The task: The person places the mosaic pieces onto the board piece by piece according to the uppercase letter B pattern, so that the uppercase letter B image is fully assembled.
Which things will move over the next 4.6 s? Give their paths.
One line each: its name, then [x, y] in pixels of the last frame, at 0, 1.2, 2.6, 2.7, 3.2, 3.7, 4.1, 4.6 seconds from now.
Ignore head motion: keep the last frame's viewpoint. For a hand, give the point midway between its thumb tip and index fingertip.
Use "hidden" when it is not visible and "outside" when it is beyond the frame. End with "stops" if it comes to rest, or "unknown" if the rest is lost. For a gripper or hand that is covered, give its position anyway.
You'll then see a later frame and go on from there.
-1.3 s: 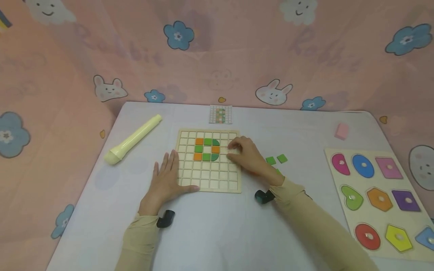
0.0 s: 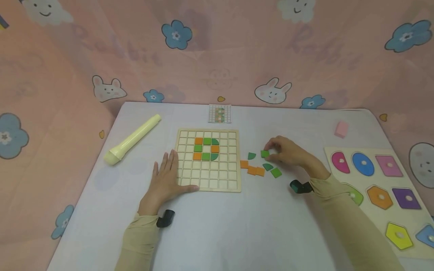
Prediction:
green square tile: [265, 154] [213, 159] [196, 164] stops
green square tile: [282, 157] [282, 157] [282, 157] [282, 157] [282, 157] [282, 157] [276, 161] [264, 166]
right hand: [270, 154] [219, 160] [206, 165] [209, 164] [244, 153] [272, 160] [267, 167] [260, 172]

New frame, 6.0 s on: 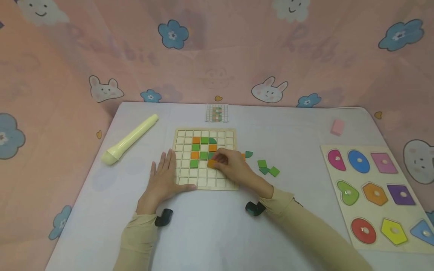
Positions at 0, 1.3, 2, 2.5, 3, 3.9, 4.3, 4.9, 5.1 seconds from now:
orange square tile: [212, 163] [203, 164] stops
teal quarter-circle tile: [249, 154] [249, 154] [249, 154] [250, 154] [243, 151] [217, 157] [212, 163] stops
right hand: [218, 163] [224, 160] [248, 157] [253, 154] [244, 153] [223, 158] [217, 162] stops

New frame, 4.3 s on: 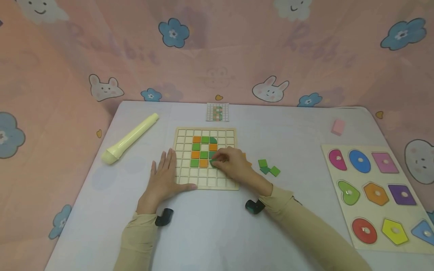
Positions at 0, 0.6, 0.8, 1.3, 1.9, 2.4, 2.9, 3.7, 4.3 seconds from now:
orange square tile: [242, 156] [242, 156] [242, 156] [242, 156] [242, 156] [242, 156] [246, 158] [232, 156] [206, 168]
right hand: [218, 162] [216, 163] [218, 164] [232, 166] [250, 163] [251, 161] [250, 160] [236, 158] [213, 166]

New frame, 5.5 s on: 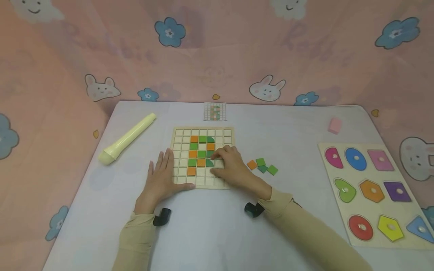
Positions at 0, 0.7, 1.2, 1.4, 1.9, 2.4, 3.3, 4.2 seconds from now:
green square tile: [260, 162] [260, 162] [261, 162] [259, 164] [232, 165] [212, 171] stops
right hand: [217, 165] [252, 165] [264, 165] [261, 165] [234, 166] [216, 173] [246, 166] [272, 169]

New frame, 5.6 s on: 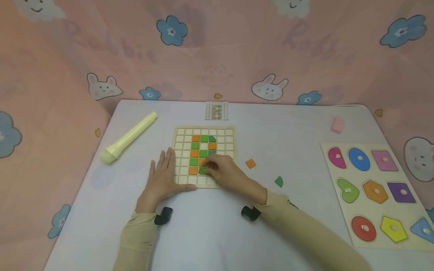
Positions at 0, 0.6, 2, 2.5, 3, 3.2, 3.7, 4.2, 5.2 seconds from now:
green square tile: [203, 170] [192, 179] stops
orange square tile: [250, 163] [250, 163] [251, 164] [249, 162] [229, 161] [221, 165] [206, 175] [201, 180] [202, 180]
right hand: [209, 169] [200, 177] [252, 164] [250, 161] [231, 164] [224, 165] [212, 176] [209, 179] [249, 175]

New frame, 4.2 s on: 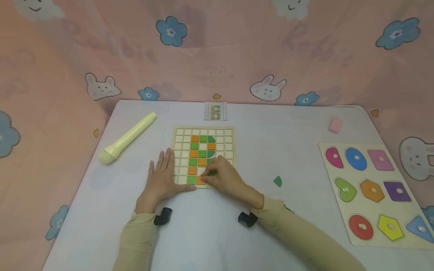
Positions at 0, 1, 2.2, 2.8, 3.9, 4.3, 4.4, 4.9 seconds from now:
teal quarter-circle tile: [278, 181] hidden [267, 174] [231, 165] [209, 180] [209, 181] [209, 181] hidden
right hand: [208, 179] [248, 175] [269, 176] [235, 168] [216, 179] stops

